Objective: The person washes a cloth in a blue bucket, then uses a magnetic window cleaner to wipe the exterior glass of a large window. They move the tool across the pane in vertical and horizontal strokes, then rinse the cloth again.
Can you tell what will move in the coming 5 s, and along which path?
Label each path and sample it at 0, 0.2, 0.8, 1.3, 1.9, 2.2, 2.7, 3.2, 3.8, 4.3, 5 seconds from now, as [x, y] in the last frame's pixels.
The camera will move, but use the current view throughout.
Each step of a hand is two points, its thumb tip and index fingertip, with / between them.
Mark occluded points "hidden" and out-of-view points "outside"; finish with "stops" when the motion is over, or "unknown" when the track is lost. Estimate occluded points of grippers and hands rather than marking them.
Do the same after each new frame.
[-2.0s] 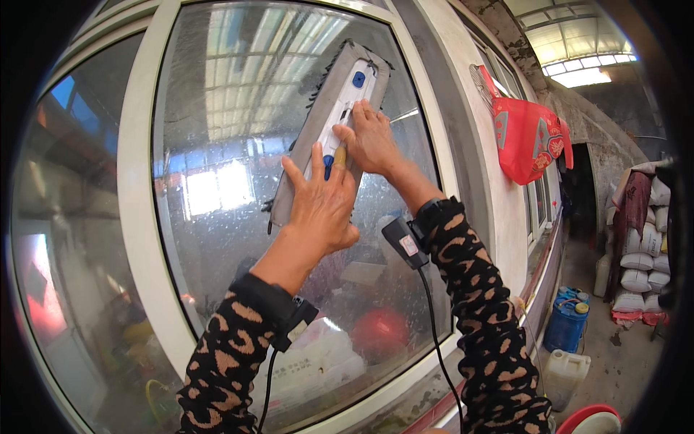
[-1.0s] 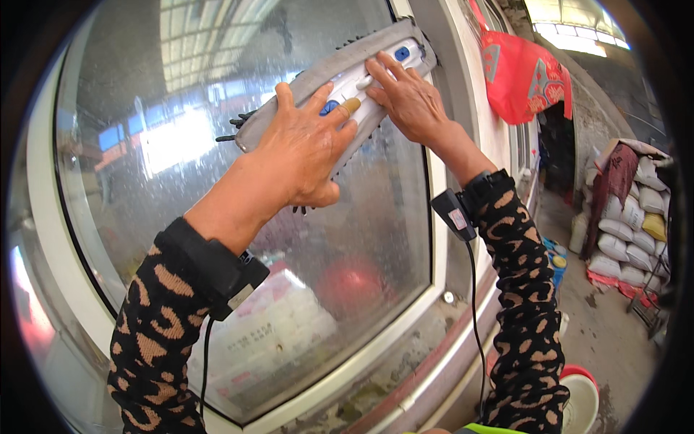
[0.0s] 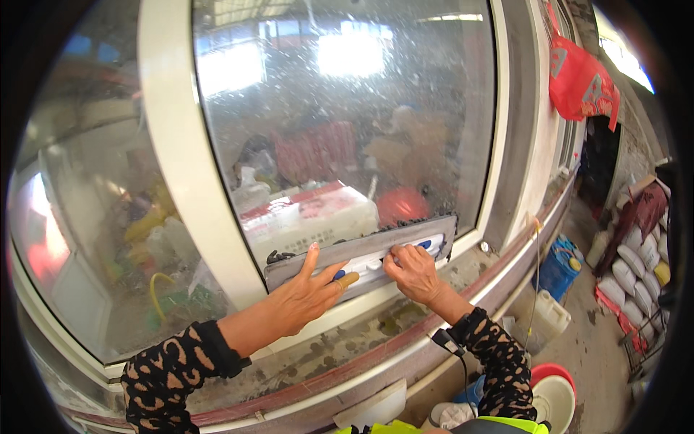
grey and white flat window cleaning pad: [374, 260] [370, 205] outside outside hidden hidden hidden hidden hidden hidden hidden
left hand: [311, 304]/[342, 282] [294, 274]/[340, 236] [284, 81]/[319, 20] [196, 79]/[203, 7] [190, 7]/outside unknown
right hand: [395, 266]/[391, 258] [399, 210]/[390, 199] outside unknown

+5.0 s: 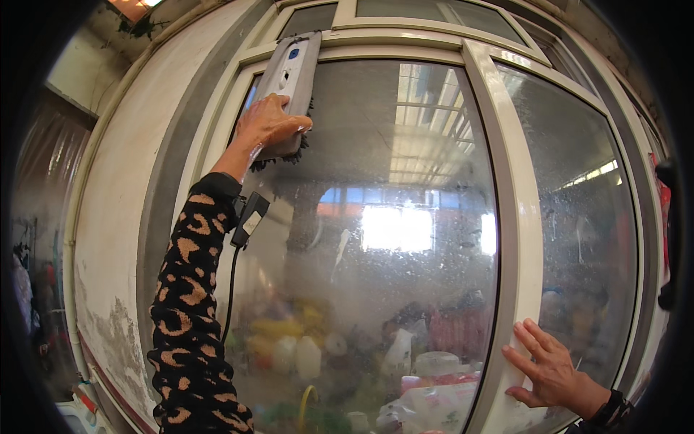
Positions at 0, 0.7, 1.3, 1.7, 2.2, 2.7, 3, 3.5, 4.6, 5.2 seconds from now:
grey and white flat window cleaning pad: [284, 87] [383, 151] [358, 268] [342, 307] [336, 310] [293, 289] [287, 318] [294, 390] outside outside
left hand: [300, 127]/[283, 99] [335, 230]/[367, 172] [266, 317]/[325, 288] [266, 341]/[296, 316] [229, 309]/[256, 298] [312, 428]/[314, 425] [278, 431]/[279, 431] outside/[234, 419] [280, 431]/[286, 430] outside
right hand: [511, 392]/[508, 354] [516, 303]/[503, 257] [438, 296]/[399, 259] [424, 335]/[382, 306] [403, 334]/[371, 304] [361, 305]/[320, 282] [357, 329]/[314, 319] [342, 396]/[318, 382] outside outside

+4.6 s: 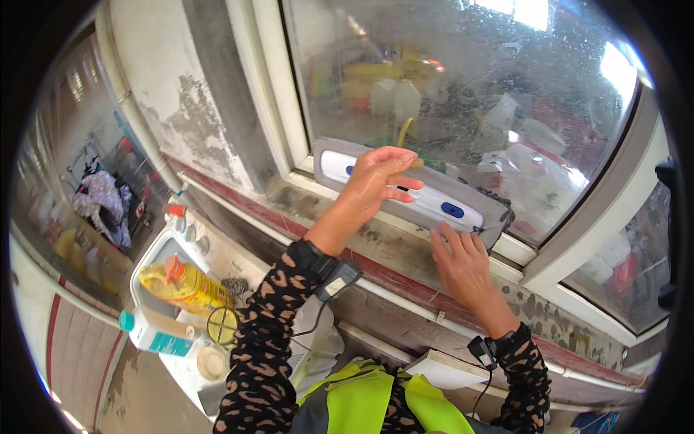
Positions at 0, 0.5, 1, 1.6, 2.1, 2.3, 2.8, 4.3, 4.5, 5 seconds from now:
left hand: [407, 156]/[412, 157] [408, 232]/[412, 233] [304, 335]/[313, 330] [217, 425]/[215, 423] outside outside unknown
right hand: [444, 256]/[438, 233] [397, 326]/[395, 312] [389, 358]/[383, 352] [353, 360]/[350, 356] [312, 432]/[307, 431] outside outside outside outside unknown

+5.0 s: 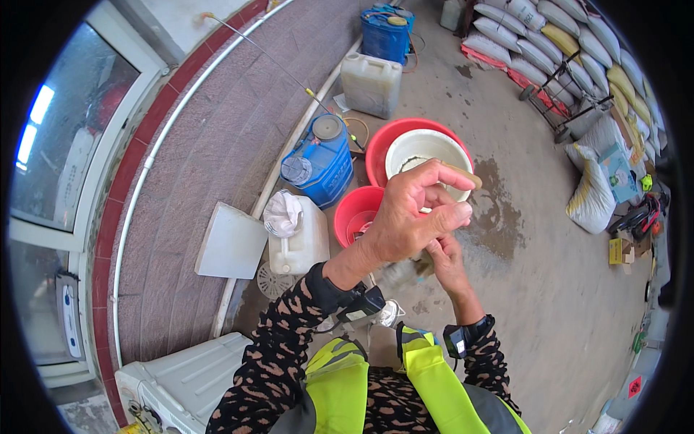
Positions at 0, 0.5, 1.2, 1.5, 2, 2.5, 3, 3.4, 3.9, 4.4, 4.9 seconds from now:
small grey cloth: [410, 267] [295, 342] [228, 342] [240, 343] [254, 346] [254, 345] [284, 296] [353, 266] [391, 251] stops
left hand: [462, 211]/[467, 187] [412, 190]/[406, 173] [330, 186]/[326, 179] [322, 190]/[322, 181] [294, 201]/[299, 189] [288, 213]/[279, 194] [290, 211]/[287, 202] [273, 282]/[272, 275] [307, 318]/[305, 313] [318, 339]/[317, 335] [304, 343]/[302, 339]
right hand: [422, 237]/[420, 242] [348, 290]/[343, 288] [290, 308]/[290, 304] [308, 302]/[307, 299] [295, 313]/[293, 309] [288, 314]/[288, 308] [315, 269]/[316, 271] [376, 255]/[375, 259] [415, 261]/[415, 264] [407, 265]/[412, 257] [381, 254]/[383, 253]

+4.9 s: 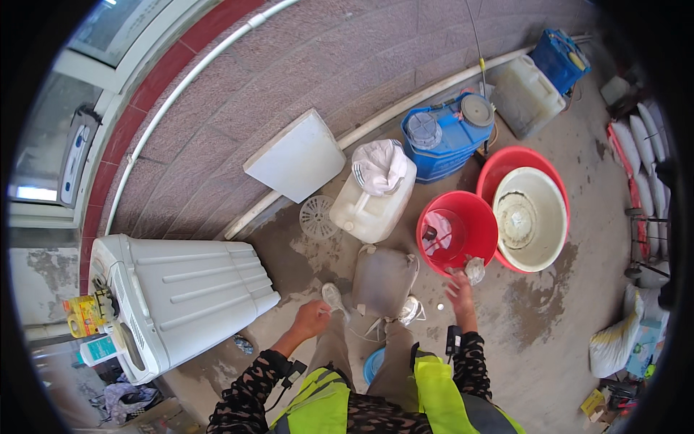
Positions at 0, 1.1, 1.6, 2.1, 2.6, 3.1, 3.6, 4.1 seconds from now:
small grey cloth: [473, 270] [473, 270] [473, 270] [469, 273] [472, 284] [500, 299] [484, 304] [460, 328]
left hand: [326, 316]/[326, 309] [273, 291]/[273, 285] [292, 292]/[294, 286] [346, 319]/[347, 314] [460, 288]/[454, 272] [484, 323]/[500, 297] [467, 320]/[487, 313] [450, 337]/[464, 327]
right hand: [460, 272]/[459, 270] [305, 160]/[253, 146] [408, 201]/[386, 189] [469, 276]/[482, 279] [478, 288]/[480, 284] [528, 281]/[522, 272] [508, 281]/[508, 279] [511, 291]/[508, 277]

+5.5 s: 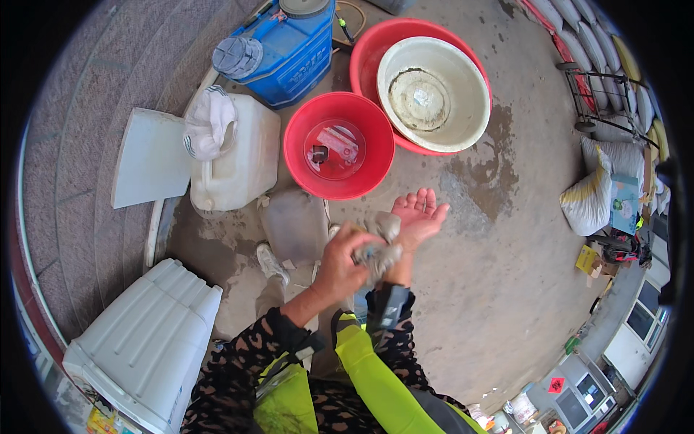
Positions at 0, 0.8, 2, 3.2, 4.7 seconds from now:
small grey cloth: [377, 245] [379, 192] [386, 176] hidden hidden
left hand: [379, 262]/[377, 241] [347, 196]/[347, 179] [214, 283]/[211, 272] unknown
right hand: [448, 207]/[427, 191] [413, 194]/[411, 186] [407, 210]/[409, 206] unknown

